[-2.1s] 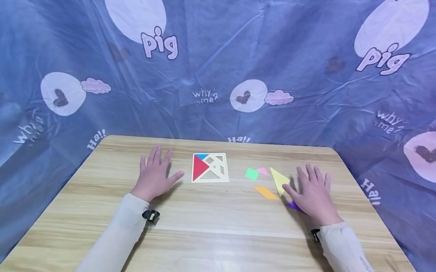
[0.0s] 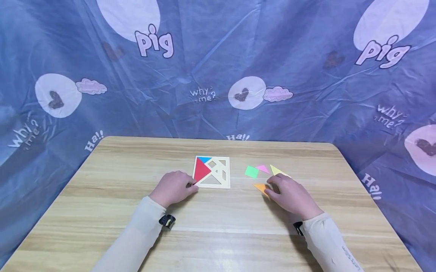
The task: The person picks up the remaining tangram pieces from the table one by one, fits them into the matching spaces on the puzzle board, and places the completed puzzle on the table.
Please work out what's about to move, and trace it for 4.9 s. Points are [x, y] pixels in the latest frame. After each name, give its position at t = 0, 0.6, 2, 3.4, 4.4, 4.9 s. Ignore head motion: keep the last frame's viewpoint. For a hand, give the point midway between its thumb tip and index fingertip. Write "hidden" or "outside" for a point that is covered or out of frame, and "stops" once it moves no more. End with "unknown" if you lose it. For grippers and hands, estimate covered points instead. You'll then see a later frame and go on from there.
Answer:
wooden tangram puzzle board: [213, 172] [216, 180] [222, 191] [227, 198] stops
left hand: [198, 192] [203, 200] [210, 197] [216, 201] unknown
right hand: [271, 189] [259, 198] [244, 216] [250, 212] [253, 210] [285, 182]

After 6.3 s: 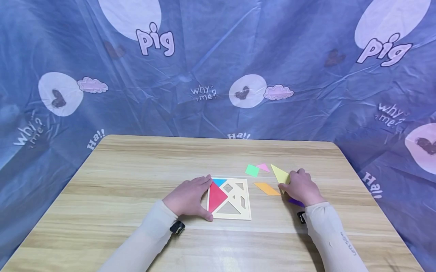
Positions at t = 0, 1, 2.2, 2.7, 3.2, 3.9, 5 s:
large yellow triangle piece: [281, 176] [280, 176] [279, 175] [278, 171] [275, 170] [271, 172] [268, 174]
right hand: [291, 185] [291, 184] [293, 176] [291, 172] [286, 169] [282, 170] [280, 172]

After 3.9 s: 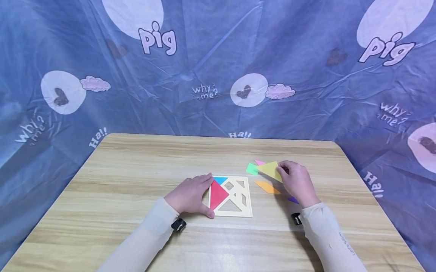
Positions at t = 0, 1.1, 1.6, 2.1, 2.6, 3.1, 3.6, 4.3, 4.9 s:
large yellow triangle piece: [272, 170] [269, 172] [266, 174] [262, 178] [260, 179] [258, 181] [254, 185] [238, 199] [232, 205]
right hand: [283, 168] [281, 170] [278, 172] [273, 175] [271, 176] [269, 178] [263, 182] [248, 197] [241, 202]

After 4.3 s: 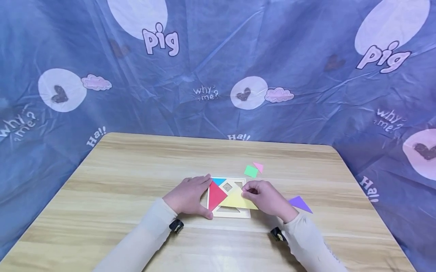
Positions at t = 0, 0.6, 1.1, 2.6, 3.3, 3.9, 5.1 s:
large yellow triangle piece: [236, 199] [231, 206] stops
right hand: [247, 198] [240, 203] [237, 203] [238, 206] [239, 204] [258, 187] [277, 183]

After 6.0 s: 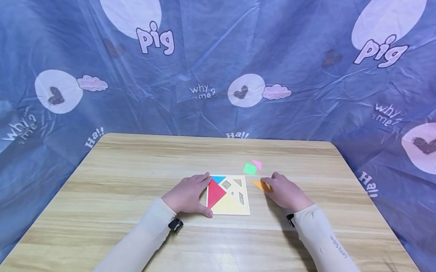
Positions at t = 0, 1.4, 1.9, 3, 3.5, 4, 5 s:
orange parallelogram piece: [263, 187] [262, 187] [257, 178] [251, 180] [243, 187] [242, 197] [241, 197]
right hand: [268, 190] [268, 186] [263, 179] [258, 177] [252, 187] [250, 195] [245, 205]

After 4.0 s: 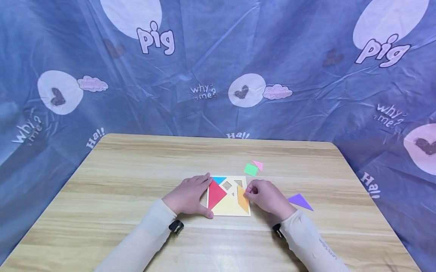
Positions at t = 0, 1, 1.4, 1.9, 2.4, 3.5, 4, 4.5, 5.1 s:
green square piece: [251, 170] [251, 170] [251, 170] [251, 170] [251, 170] [255, 182] stops
right hand: [251, 197] [246, 207] [247, 205] [249, 198] [257, 183] [267, 187] [267, 188] [268, 187] [269, 185]

